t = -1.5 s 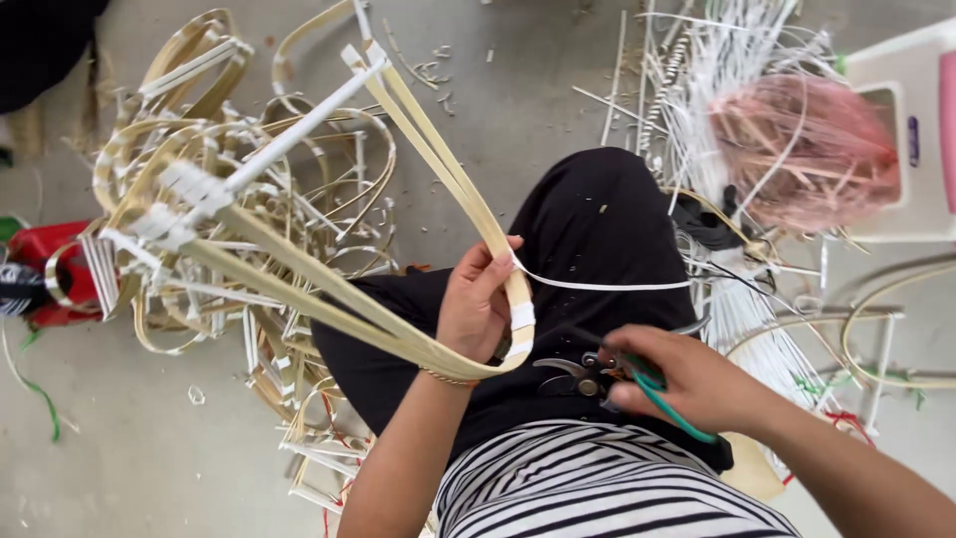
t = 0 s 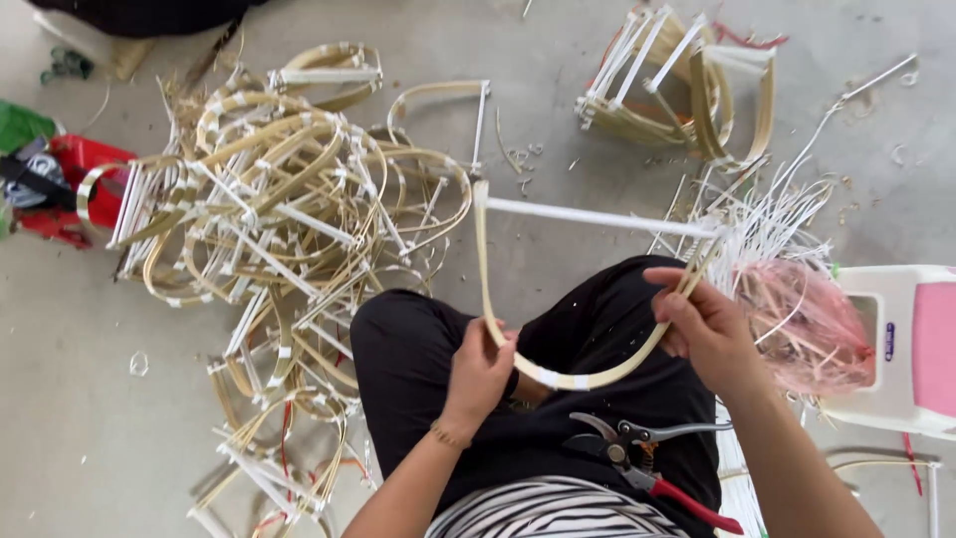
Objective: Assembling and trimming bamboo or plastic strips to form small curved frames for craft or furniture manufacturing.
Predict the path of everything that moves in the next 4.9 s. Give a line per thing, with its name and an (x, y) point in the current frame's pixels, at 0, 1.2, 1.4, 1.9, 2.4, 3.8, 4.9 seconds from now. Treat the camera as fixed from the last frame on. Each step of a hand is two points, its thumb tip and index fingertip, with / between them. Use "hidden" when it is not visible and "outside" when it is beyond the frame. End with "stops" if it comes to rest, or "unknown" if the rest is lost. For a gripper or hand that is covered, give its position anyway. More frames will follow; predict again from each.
U-shaped bamboo frame with white crossbars: (590, 291) (542, 358) (424, 397) (493, 404) (473, 414) (428, 405) (529, 494)
red-handled pruning shears: (639, 460) (639, 460) (639, 460) (639, 460) (639, 460) (737, 449) (662, 430)
left hand: (512, 335)/(501, 318) (455, 292)/(463, 292) (455, 296)/(469, 285) (504, 368)/(523, 326) (547, 434)/(539, 401) (478, 292)/(485, 247) (592, 378)/(611, 373)
right hand: (673, 301)/(653, 278) (650, 410)/(632, 372) (653, 412)/(639, 376) (578, 349)/(570, 380) (581, 394)/(603, 444) (752, 487)/(726, 456) (682, 484)/(648, 379)

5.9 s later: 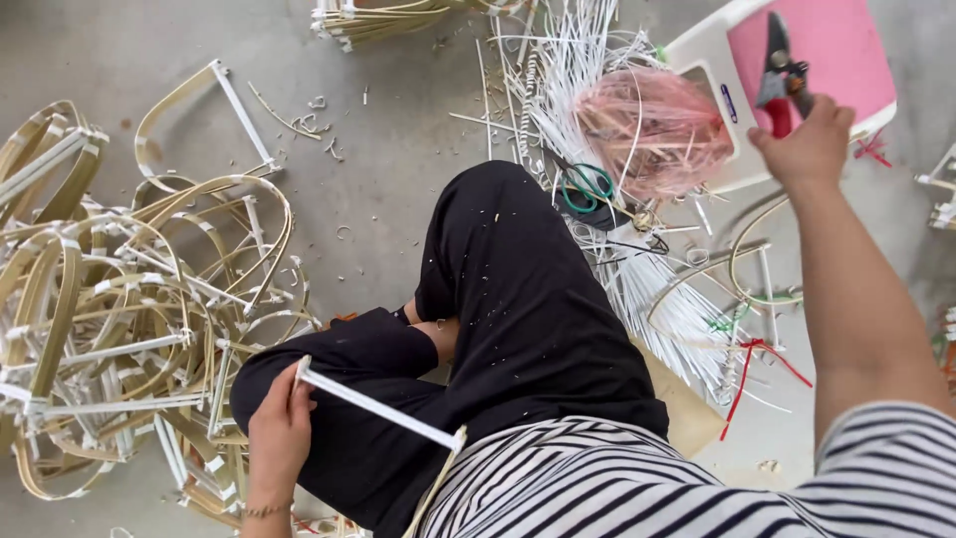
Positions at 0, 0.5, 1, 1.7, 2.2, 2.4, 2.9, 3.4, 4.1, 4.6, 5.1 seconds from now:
U-shaped bamboo frame with white crossbars: (366, 456) (351, 477) (270, 332) (400, 307) (369, 304) (398, 318) (225, 300) (329, 292) (390, 311) (375, 303) (362, 316)
red-handled pruning shears: (783, 82) (765, 124) stops
dark gray work glove with red cuff: (600, 212) (600, 212) (624, 154) (354, 369) (309, 232) (335, 338) (337, 374) (370, 272) (319, 230) (310, 241) (311, 354)
left hand: (303, 387)/(300, 363) (294, 521)/(284, 495) (319, 399)/(325, 376) (363, 403)/(367, 393) (359, 415)/(365, 371) (369, 415)/(373, 383) (246, 437)/(216, 413) (347, 403)/(351, 357) (370, 425)/(371, 377) (371, 420)/(372, 369) (365, 395)/(372, 360)
right hand: (744, 141)/(804, 106) (598, 254)/(595, 237) (638, 161)/(630, 131) (342, 371)/(351, 334) (327, 269)/(325, 216) (335, 327)/(319, 263) (351, 381)/(342, 379) (373, 298)/(366, 294) (323, 262)/(330, 206) (316, 256)/(326, 229) (331, 347)/(322, 314)

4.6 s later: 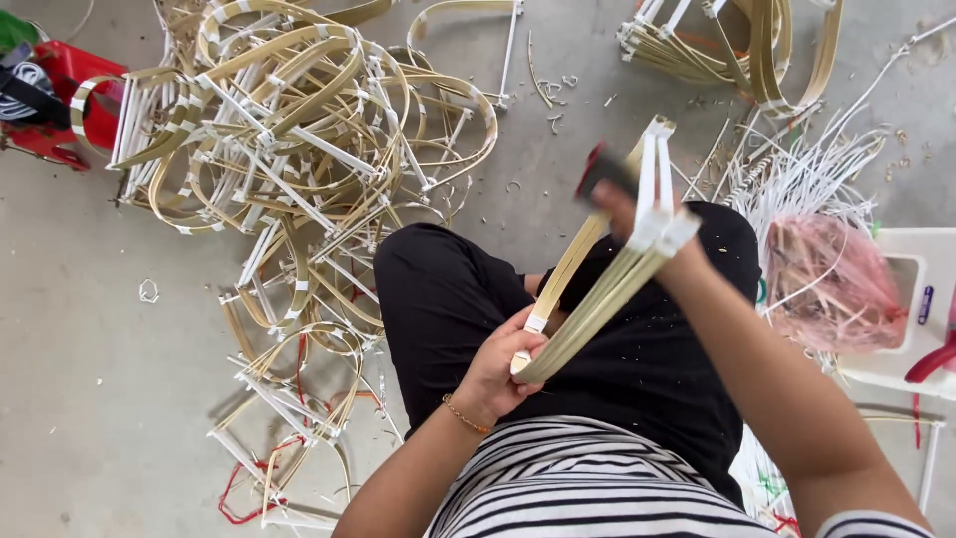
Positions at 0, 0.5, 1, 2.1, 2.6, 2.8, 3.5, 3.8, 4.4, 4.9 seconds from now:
U-shaped bamboo frame with white crossbars: (609, 257) (594, 259) (574, 246) (482, 279) (559, 253) (563, 269) (572, 264) (606, 292) (582, 311) (590, 296)
dark gray work glove with red cuff: (606, 179) (553, 257) (551, 243) (705, 518) (843, 290) (680, 449) (831, 270) (791, 326) stops
left hand: (541, 340)/(557, 305) (545, 319)/(561, 298) (551, 305)/(564, 289) (475, 268)/(496, 252) (476, 252)/(473, 217) (482, 262)/(476, 228) (491, 251)/(492, 213) (537, 295)/(547, 257) (538, 307)/(549, 278) (534, 280)/(544, 259)
right hand: (594, 193)/(605, 181) (557, 264)/(566, 236) (558, 258)/(559, 251) (850, 534)/(831, 492) (927, 324)/(895, 259) (883, 508)/(845, 378) (852, 304)/(863, 253) (688, 319)/(701, 249) (614, 300)/(617, 267) (635, 264)/(623, 243)

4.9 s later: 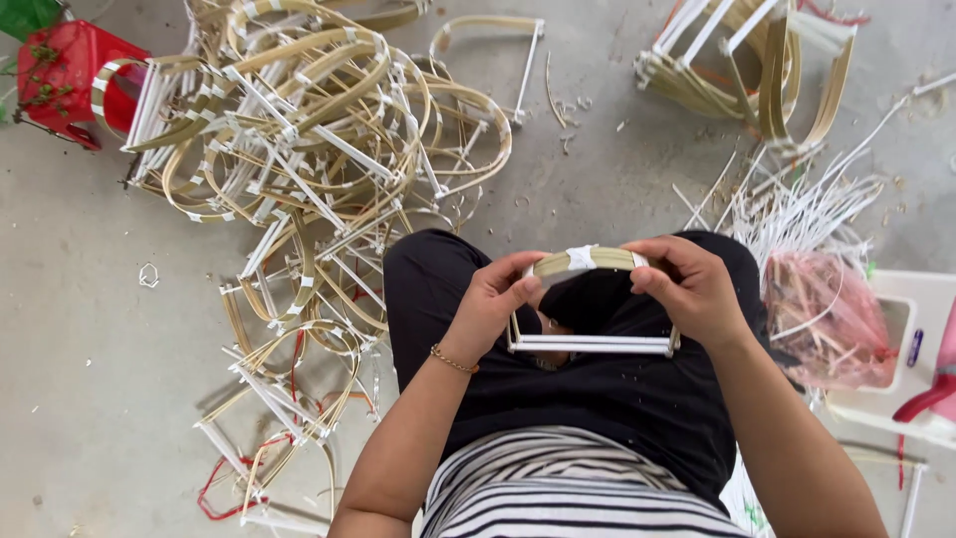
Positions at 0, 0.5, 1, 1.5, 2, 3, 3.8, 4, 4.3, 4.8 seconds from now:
U-shaped bamboo frame with white crossbars: (592, 296) (214, 56) (167, 163) (167, 163) hidden hidden hidden hidden hidden hidden
U-shaped bamboo frame with white crossbars: (804, 82) (804, 82) (804, 82) (804, 82) (804, 82) (742, 117) (691, 25) (607, 85) (637, 87) (572, 195)
left hand: (535, 278)/(547, 259) (262, 126)/(215, 82) (474, 237)/(456, 217) (486, 253)/(470, 231) (487, 288)/(469, 249) (432, 288)/(425, 275) (562, 163)/(527, 106) (520, 163)/(516, 148) (491, 147)/(481, 108) (481, 181)/(453, 140)
right hand: (636, 271)/(625, 250) (712, 248)/(696, 239) (701, 253)/(692, 246) (661, 282)/(653, 270) (700, 292)/(677, 284) (660, 155)/(676, 136) (774, 88)/(730, 84) (737, 139)/(692, 141) (668, 162)/(676, 131) (666, 190)/(672, 161)

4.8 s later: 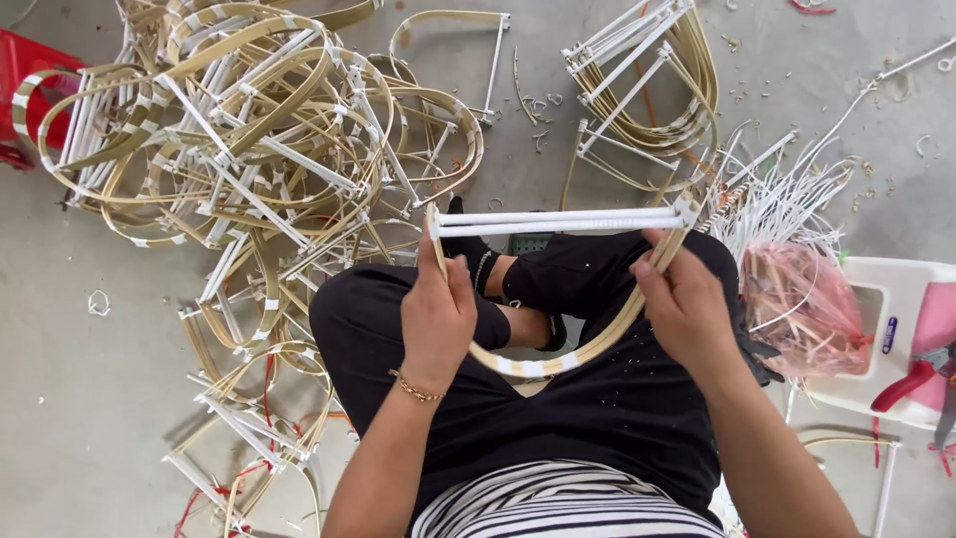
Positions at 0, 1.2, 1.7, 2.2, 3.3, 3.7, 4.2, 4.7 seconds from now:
U-shaped bamboo frame with white crossbars: (556, 287) (579, 278) (557, 291) (545, 304) (615, 341) (619, 343) (622, 329) (603, 272)
left hand: (465, 263)/(435, 224) (549, 399)/(551, 336) (521, 343)/(527, 296) (514, 307)/(513, 282) (569, 332)/(561, 265) (598, 347)/(590, 301) (585, 322)/(568, 302) (600, 408)/(546, 386)
right hand: (644, 265)/(649, 234) (676, 240)/(649, 224) (651, 259)/(652, 244) (577, 297)/(572, 269) (677, 317)/(656, 273) (642, 350)/(642, 305) (651, 313)/(644, 290) (744, 243)/(679, 229)

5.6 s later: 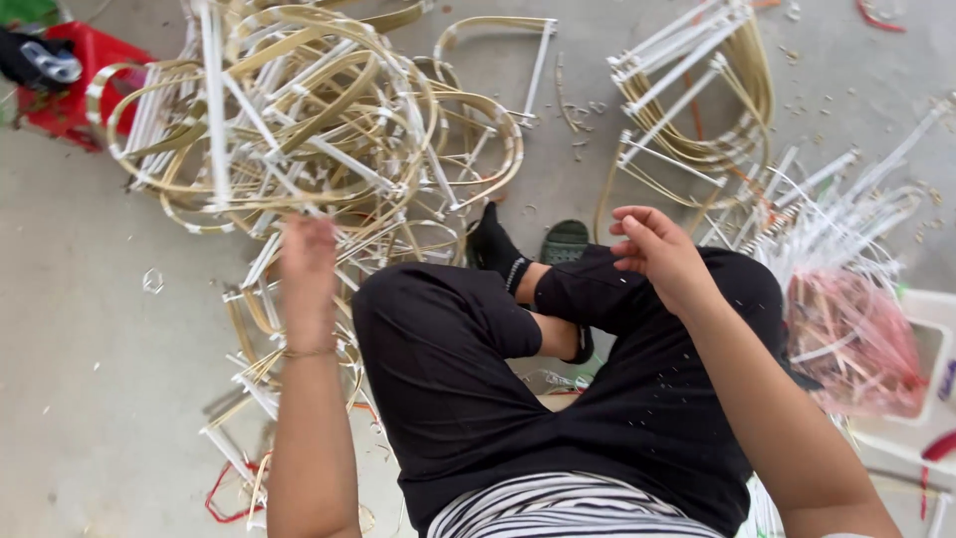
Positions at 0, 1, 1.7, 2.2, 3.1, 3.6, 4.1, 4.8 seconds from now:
U-shaped bamboo frame with white crossbars: (306, 112) (298, 134) (298, 134) hidden hidden hidden hidden hidden
U-shaped bamboo frame with white crossbars: (660, 191) (678, 184) (645, 207) (589, 264) (597, 330) (598, 345) (592, 336) (629, 360)
left hand: (327, 226)/(314, 210) (442, 268)/(427, 270) (553, 276)/(523, 226) (533, 273)/(547, 262) (564, 355)/(562, 313) (566, 342)/(570, 319) (541, 318)/(546, 307) (592, 344)/(598, 308)
right hand: (629, 220)/(616, 217) (628, 192)/(629, 180) (715, 279)/(699, 237) (681, 428)/(663, 371) (731, 315)/(712, 320) (622, 344)/(617, 307) (620, 320)/(611, 297) (664, 359)/(661, 311)

